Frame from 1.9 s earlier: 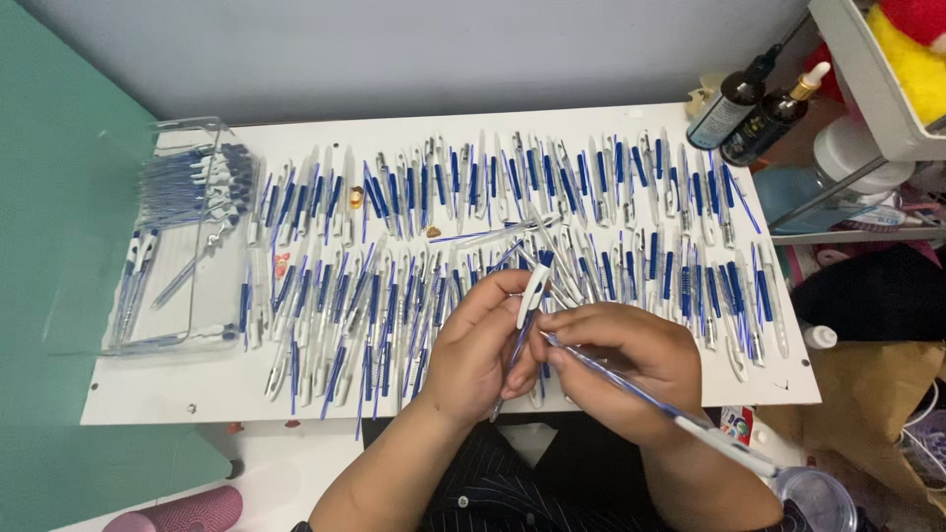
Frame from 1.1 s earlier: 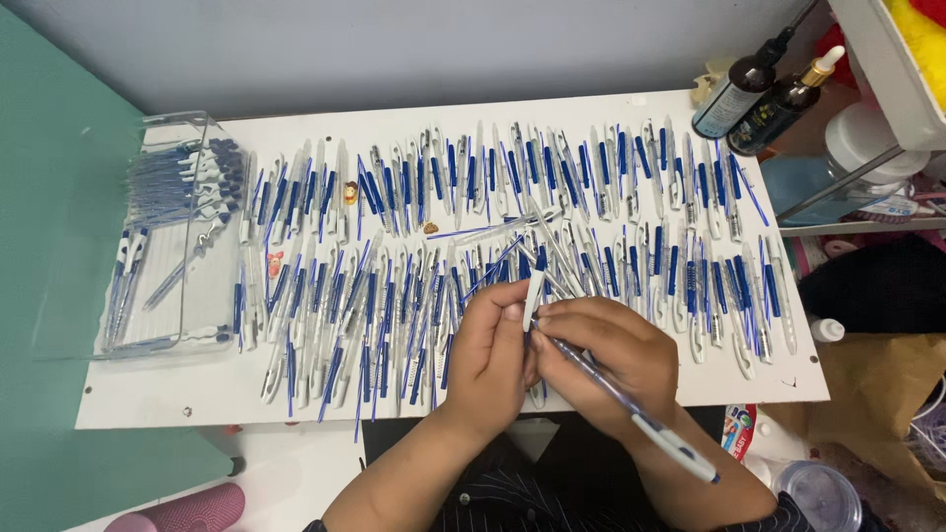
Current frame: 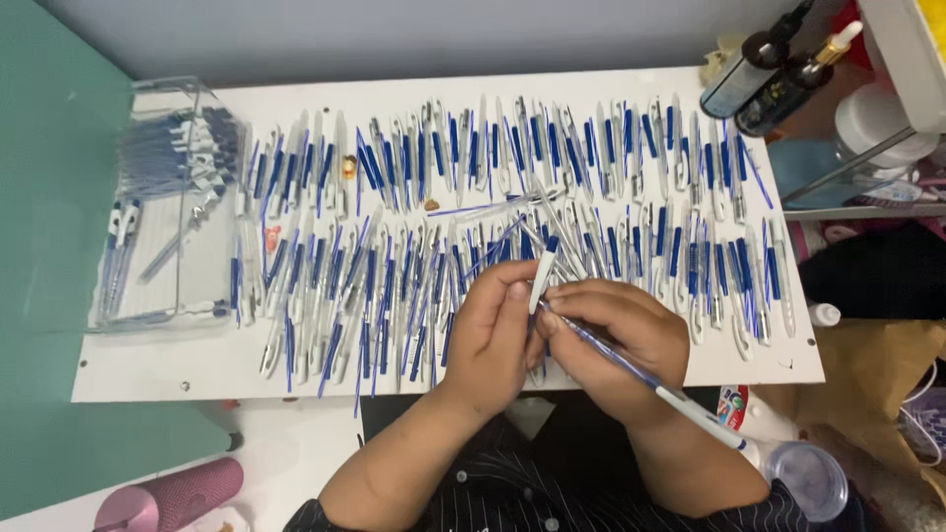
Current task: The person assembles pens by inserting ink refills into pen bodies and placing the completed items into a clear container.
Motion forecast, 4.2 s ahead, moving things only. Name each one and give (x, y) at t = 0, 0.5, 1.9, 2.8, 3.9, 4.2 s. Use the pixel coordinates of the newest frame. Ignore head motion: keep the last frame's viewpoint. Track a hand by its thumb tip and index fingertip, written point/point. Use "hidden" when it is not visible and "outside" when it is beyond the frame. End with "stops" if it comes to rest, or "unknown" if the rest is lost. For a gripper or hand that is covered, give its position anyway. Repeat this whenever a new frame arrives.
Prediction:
blue and white pen: (643, 375) (666, 375) (683, 320) (641, 346) (594, 345) (670, 338)
clear pen barrel with white clip: (531, 322) (521, 329) (505, 337) (516, 331) (468, 286) (529, 264)
blue pen plug: (551, 245) (557, 256) (535, 257) (539, 260) hidden hidden
thin blue ink refill: hidden hidden hidden hidden (478, 296) (522, 265)
left hand: (512, 289)/(546, 271) (533, 329)/(554, 291) (524, 267)/(540, 291) (523, 277)/(543, 275) (382, 234)/(419, 238) (448, 244)/(459, 253)
right hand: (545, 315)/(554, 308) (561, 331)/(569, 317) (602, 242)/(582, 201) (552, 314)/(560, 319) (515, 346)/(519, 285) (571, 269)/(577, 255)

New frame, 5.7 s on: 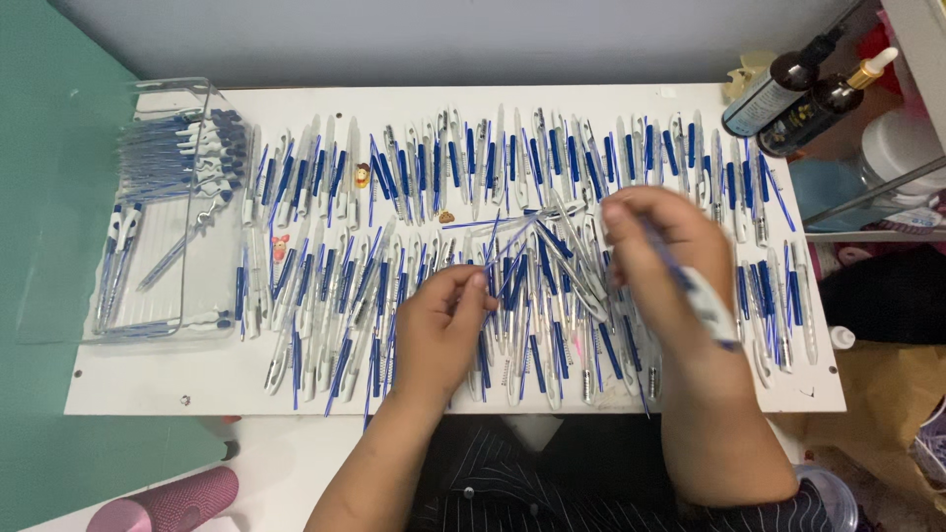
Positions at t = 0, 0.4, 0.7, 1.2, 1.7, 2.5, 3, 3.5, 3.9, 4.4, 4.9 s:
blue and white pen: (680, 276) (580, 255) (601, 248) (729, 274) (787, 332) (679, 393) (699, 393) (746, 366) (761, 326) (670, 251) (617, 374)
clear pen barrel with white clip: (591, 236) (561, 245) hidden hidden hidden hidden hidden hidden hidden hidden hidden
clear pen barrel with white clip: (174, 250) (174, 250) (174, 250) (179, 232) (336, 253) (533, 323) (540, 333) (568, 348) (556, 380) (526, 346) (496, 292)
blue pen plug: hidden hidden hidden hidden hidden (573, 249) (575, 264) (611, 296) (621, 291) (583, 241) hidden
left hand: (476, 278)/(486, 273) (489, 282)/(473, 259) (399, 262)/(383, 243) (193, 251)/(194, 226) (359, 247)/(371, 240) (545, 327)/(551, 300) (554, 344)/(551, 314) (572, 346)/(601, 296) (583, 339)/(608, 337) (532, 295)/(558, 292) (443, 238)/(463, 223)
right hand: (616, 206)/(606, 204) (567, 223)/(571, 193) (577, 218)/(591, 174) (688, 235)/(690, 206) (744, 285)/(688, 231) (574, 341)/(578, 315) (588, 346)/(586, 326) (603, 297)/(589, 281) (644, 245)/(658, 242) (591, 198)/(590, 187) (542, 330)/(534, 277)

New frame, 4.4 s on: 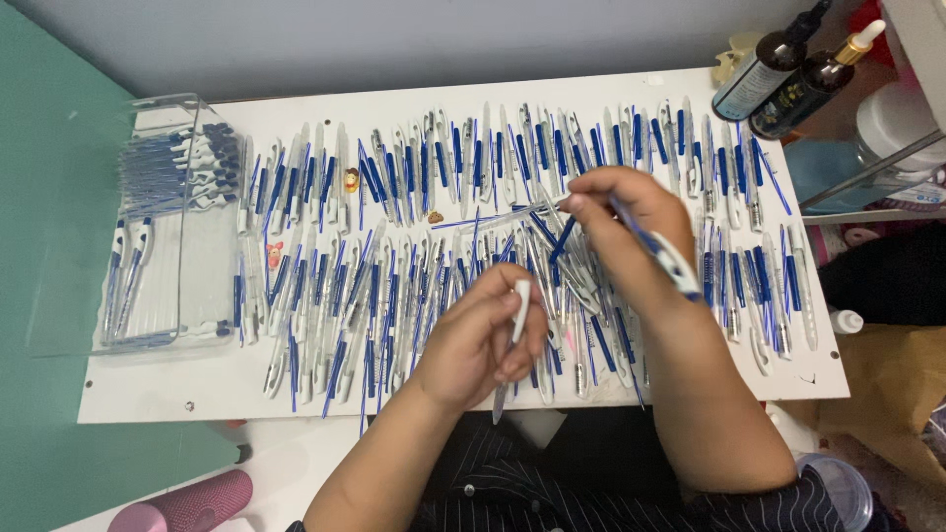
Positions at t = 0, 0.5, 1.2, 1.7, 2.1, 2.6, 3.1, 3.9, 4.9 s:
blue and white pen: (650, 245) (600, 373) (774, 332) (833, 334) (723, 304) (568, 279) (647, 244) (583, 399) (656, 261)
clear pen barrel with white clip: (511, 347) (480, 294) (664, 261) (751, 233) (637, 229) (559, 261) (572, 261) stops
thin blue ink refill: hidden (485, 300) (555, 281) (524, 251) (531, 259) (499, 271) hidden hidden hidden
left hand: (515, 296)/(542, 292) (423, 242)/(443, 227) (511, 292)/(525, 287) (480, 277)/(492, 274) (480, 284)/(495, 276) (486, 284)/(479, 268) (247, 224)/(220, 206) (175, 222)/(165, 177) (157, 233)/(183, 220)
right hand: (568, 196)/(567, 185) (525, 331)/(513, 279) (696, 267)/(664, 245) (795, 204)/(743, 214) (615, 223)/(607, 241) (546, 258)/(543, 246) (593, 205)/(613, 165) (543, 380)/(523, 330) (644, 222)/(637, 209)

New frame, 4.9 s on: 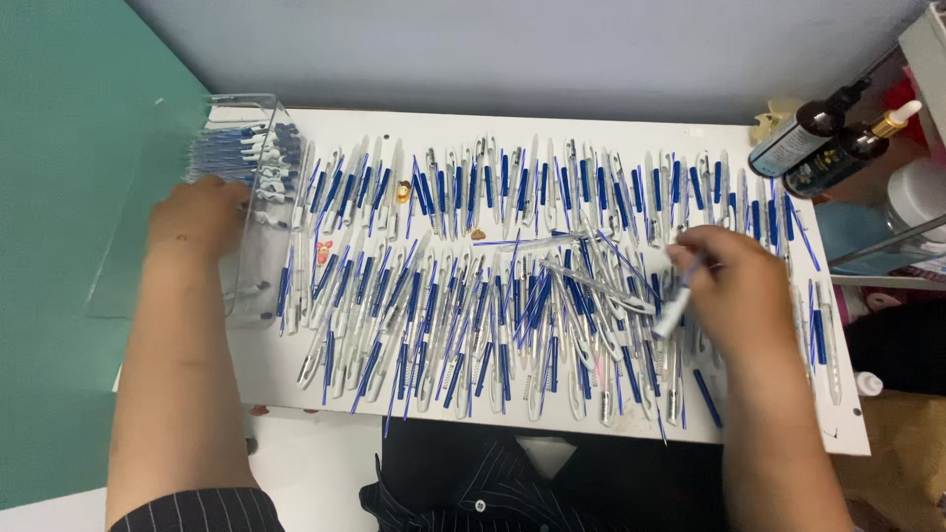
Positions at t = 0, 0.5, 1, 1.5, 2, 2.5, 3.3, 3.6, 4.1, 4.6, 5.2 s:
blue and white pen: (683, 291) (847, 388) (712, 395) (722, 387) (782, 356) (796, 276) (790, 315) (715, 367) (702, 365) (748, 329) (631, 277)
clear pen barrel with white clip: (222, 192) (373, 182) (596, 318) (615, 319) (609, 301) (597, 290) (552, 325) (559, 335) (566, 332) (576, 332) (525, 313)
blue pen plug: hidden (380, 100) (629, 256) (648, 262) (649, 240) (653, 235) (588, 245) (592, 247) (593, 249) (616, 264) hidden
left hand: (222, 215)/(244, 207) (400, 182)/(399, 156) (597, 318)/(615, 301) (618, 319)/(630, 305) (611, 308)/(629, 298) (597, 298)/(610, 273) (570, 257)/(588, 262) (581, 263)/(589, 269) (582, 271)/(592, 275) (594, 275)/(610, 276) (492, 219)/(524, 238)
right hand: (675, 254)/(669, 242) (836, 337)/(734, 286) (636, 347)/(642, 319) (644, 338)/(649, 314) (710, 297)/(676, 278) (678, 202)/(655, 212) (735, 234)/(644, 224) (613, 324)/(611, 300) (608, 323)/(600, 302) (684, 265)/(644, 256) (593, 250)/(592, 244)

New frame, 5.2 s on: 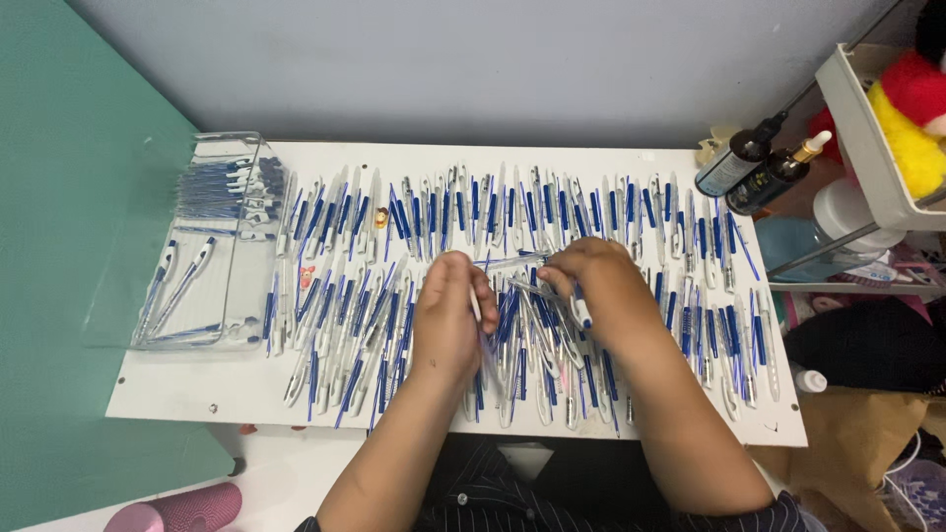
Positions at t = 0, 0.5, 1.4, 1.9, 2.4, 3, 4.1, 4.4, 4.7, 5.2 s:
blue and white pen: (579, 300) (609, 368) (873, 331) (643, 318) (547, 285) (677, 304) (632, 373) (630, 376) (687, 359) (683, 328)
clear pen barrel with white clip: (483, 337) (520, 294) (757, 276) (609, 295) (532, 290) hidden hidden hidden hidden hidden
clear pen barrel with white clip: (182, 288) (182, 288) (182, 288) (182, 288) (182, 288) (182, 287) (522, 319) (527, 318) (525, 333) (548, 353)
blue pen plug: hidden hidden hidden hidden hidden (213, 245) (555, 258) (547, 257) (543, 271) (599, 294)
thin blue ink refill: hidden (514, 293) (551, 302) (505, 302) hidden hidden hidden hidden hidden hidden
left hand: (451, 252)/(481, 268) (434, 259)/(461, 267) (516, 321)/(534, 318) (499, 305)/(506, 298) (470, 296)/(446, 268) (180, 290)/(174, 290) (534, 327)/(554, 300) (534, 329)/(546, 298) (537, 342)/(546, 309) (555, 357)/(576, 335)
right hand: (544, 276)/(546, 270) (543, 322)/(535, 306) (921, 275)/(835, 244) (582, 252)/(581, 256) (521, 259)/(535, 234) (645, 268)/(651, 246) (550, 341)/(552, 314) (554, 329)/(549, 307) (630, 298)/(604, 277) (614, 270)/(594, 279)

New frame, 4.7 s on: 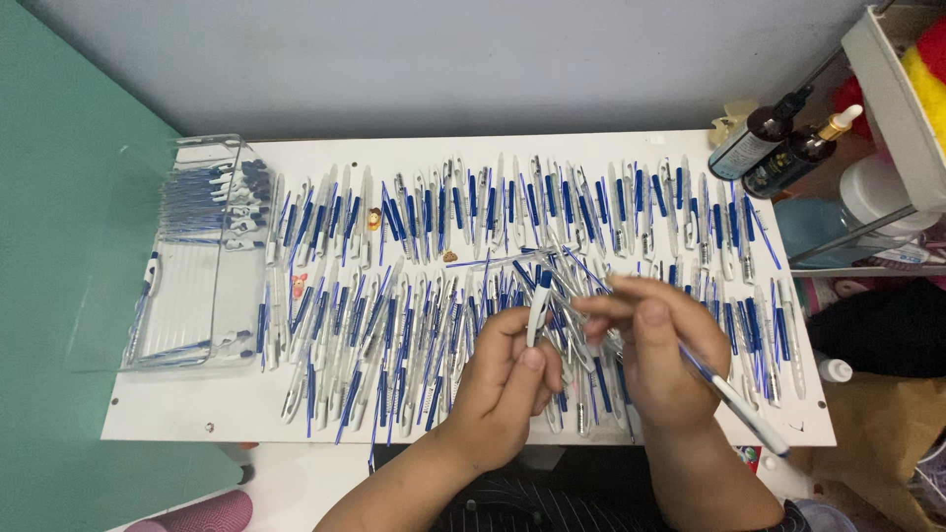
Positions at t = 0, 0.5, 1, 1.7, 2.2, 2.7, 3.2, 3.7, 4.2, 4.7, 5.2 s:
blue and white pen: (709, 377) (704, 343) (651, 340) (640, 396) (617, 418) (636, 364) (700, 338) (618, 333) (701, 343) (798, 325) (642, 313)
clear pen barrel with white clip: (528, 347) (554, 370) (526, 378) (520, 366) (521, 361) (518, 378) (523, 370) (495, 331) (624, 283) (714, 256) (599, 300)
blue pen plug: (545, 279) (608, 304) (562, 314) (544, 296) (538, 297) (540, 309) (603, 284) hidden hidden hidden hidden
thin blue ink refill: hidden hidden hidden hidden hidden hidden hidden hidden (578, 302) (548, 300) (485, 308)
left hand: (541, 357)/(550, 321) (561, 375)/(584, 347) (527, 306)/(593, 319) (522, 314)/(564, 289) (525, 322)/(552, 276) (529, 326)/(563, 312) (531, 323)/(554, 323) (504, 284)/(524, 261) (528, 311)/(544, 308) (512, 329)/(523, 326) (479, 316)/(487, 313)
right hand: (643, 309)/(613, 284) (624, 278)/(602, 288) (571, 286)/(548, 290) (560, 363)/(569, 356) (558, 359)/(554, 334) (583, 309)/(564, 293) (621, 267)/(612, 268) (564, 287)/(552, 270) (623, 278)/(611, 276) (714, 243)/(705, 234) (589, 268)/(583, 273)

